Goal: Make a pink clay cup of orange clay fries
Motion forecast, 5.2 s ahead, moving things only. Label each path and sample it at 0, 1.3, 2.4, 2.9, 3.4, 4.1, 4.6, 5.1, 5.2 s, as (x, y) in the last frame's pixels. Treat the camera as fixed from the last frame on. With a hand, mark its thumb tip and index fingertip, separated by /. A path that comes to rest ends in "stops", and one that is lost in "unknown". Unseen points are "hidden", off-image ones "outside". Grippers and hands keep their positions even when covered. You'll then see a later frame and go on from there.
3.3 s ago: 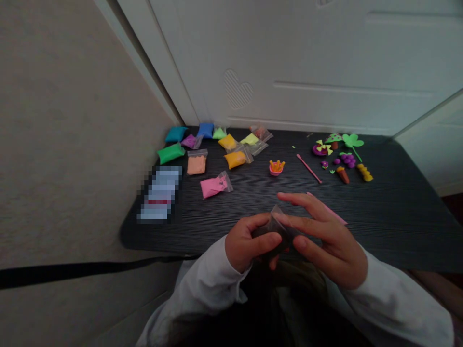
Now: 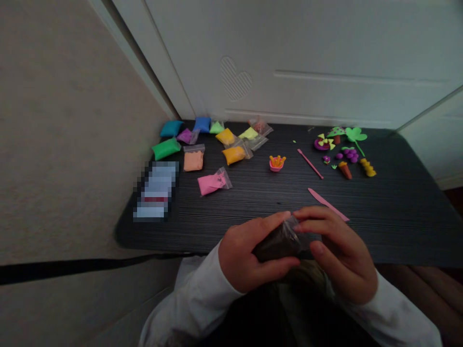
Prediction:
bag of black clay: (279, 241) (277, 240) (275, 240) (279, 230) (271, 228) (274, 225) (279, 229) (271, 234) (271, 235)
left hand: (296, 266)/(288, 214) (294, 263)/(288, 211) (294, 265)/(286, 214) (274, 247)/(278, 218) (271, 236)/(273, 221) (266, 220)/(265, 216) (265, 225)/(267, 224) (264, 227)/(267, 228) (264, 228)/(268, 229)
right hand: (309, 248)/(296, 230) (297, 252)/(283, 228) (296, 254)/(282, 231) (289, 241)/(289, 218) (292, 230)/(281, 226) (290, 223)/(284, 220) (296, 222)/(295, 223) (284, 233)/(277, 230) (282, 232)/(275, 231)

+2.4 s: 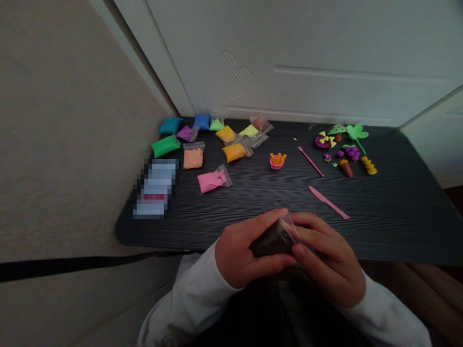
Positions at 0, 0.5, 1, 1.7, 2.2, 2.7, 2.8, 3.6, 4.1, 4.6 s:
bag of black clay: (274, 238) (280, 228) (272, 226) (275, 223) (280, 227) (272, 232) (271, 232) (266, 228) (265, 229) (269, 237)
left hand: (293, 263)/(286, 212) (273, 245)/(278, 217) (270, 234)/(273, 219) (266, 218)/(265, 214) (265, 223)/(267, 222) (263, 225)/(267, 226) (263, 226)/(267, 227) (258, 224)/(263, 224) (256, 225)/(257, 222) (262, 238)/(268, 239)
right hand: (295, 252)/(281, 230) (289, 239)/(289, 216) (292, 229)/(281, 224) (290, 221)/(283, 218) (296, 221)/(295, 221) (284, 231)/(277, 228) (282, 230)/(275, 229) (275, 230)/(269, 223) (280, 229)/(272, 226) (276, 240)/(269, 233)

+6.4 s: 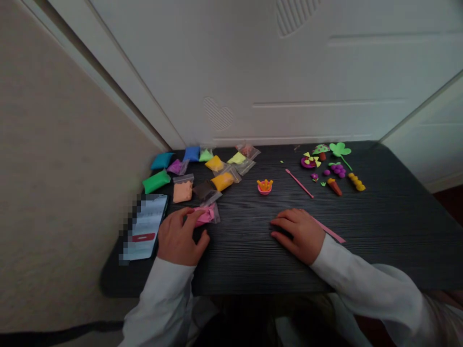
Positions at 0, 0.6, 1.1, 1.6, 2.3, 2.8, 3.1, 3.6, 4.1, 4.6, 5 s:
left hand: (204, 228)/(202, 211) (213, 218)/(215, 209) (213, 218)/(214, 211) (213, 218)/(216, 211) (214, 218)/(216, 212) (215, 218)/(217, 212) stops
right hand: (275, 234)/(271, 225) (278, 232)/(271, 223) (279, 250)/(268, 233) (279, 249)/(269, 228) (281, 244)/(270, 222) (279, 229)/(276, 224) (272, 227)/(271, 226) (272, 225)/(273, 222) (274, 226)/(275, 224) (271, 223)/(272, 224) (277, 226)/(272, 222)

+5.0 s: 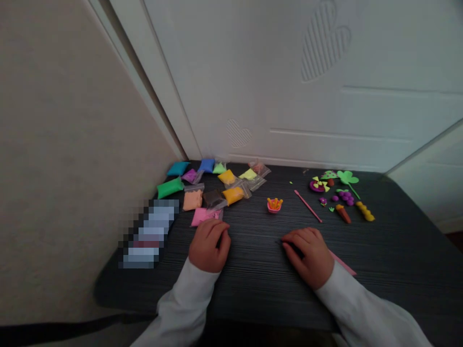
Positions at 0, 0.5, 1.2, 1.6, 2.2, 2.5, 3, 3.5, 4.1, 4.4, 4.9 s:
pink clay cup of orange fries: (274, 205) (274, 205) (274, 205) (274, 205) (274, 205) (274, 205) (274, 205) (274, 205) (277, 212) (279, 211) (287, 209)
left hand: (225, 232)/(230, 227) (226, 231)/(231, 227) (249, 207)/(252, 202) (257, 202)/(258, 200) (257, 201)/(258, 201) (257, 201)/(258, 201) (261, 204)/(260, 199) (273, 215)/(266, 187) (279, 222)/(269, 195) (283, 225)/(273, 196) (278, 219)/(274, 210)
right hand: (287, 247)/(280, 242) (282, 269)/(274, 245) (287, 264)/(276, 238) (288, 269)/(277, 240) (289, 272)/(276, 244) (291, 262)/(281, 233) (282, 243)/(280, 239) (288, 237)/(283, 232) (287, 220)/(289, 216) (285, 222)/(289, 216) (292, 220)/(297, 211)

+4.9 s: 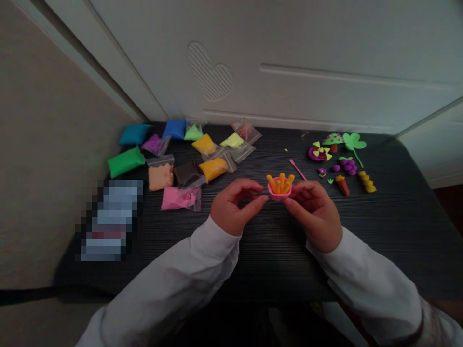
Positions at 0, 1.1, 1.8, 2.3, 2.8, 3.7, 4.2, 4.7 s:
pink clay cup of orange fries: (280, 188) (274, 191) (273, 192) (273, 192) (274, 191) (269, 197) stops
left hand: (267, 202)/(263, 190) (262, 203)/(269, 198) (265, 205)/(269, 199) (266, 206)/(271, 200) (260, 203)/(265, 191) (259, 202)/(267, 181) (256, 190)/(260, 185) (258, 190)/(257, 174)
right hand: (285, 203)/(292, 191) (283, 206)/(287, 194) (282, 208)/(286, 194) (281, 208)/(284, 195) (281, 205)/(285, 193) (276, 210)/(280, 197) (279, 206)/(281, 195) (279, 204)/(282, 192)

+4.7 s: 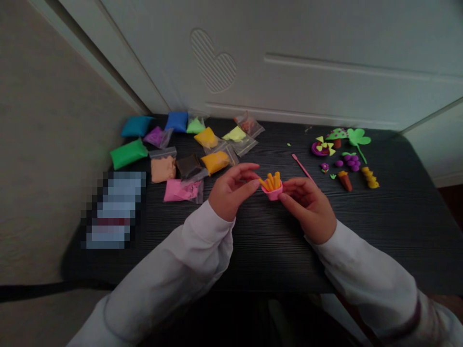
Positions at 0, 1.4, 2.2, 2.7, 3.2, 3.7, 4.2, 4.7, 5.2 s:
pink clay cup of orange fries: (272, 187) (273, 187) (263, 195) (265, 197) (267, 196) (266, 193) (264, 193) (267, 195) (267, 196)
left hand: (260, 183)/(259, 167) (258, 197)/(265, 189) (273, 200)/(254, 162) (273, 205)/(261, 165) (273, 205)/(262, 164) (271, 202)/(261, 164) (270, 201)/(264, 166) (273, 204)/(267, 168) (273, 205)/(268, 169)
right hand: (280, 197)/(284, 186) (270, 197)/(280, 187) (270, 210)/(276, 182) (270, 212)/(274, 184) (273, 210)/(277, 184) (273, 210)/(282, 182) stops

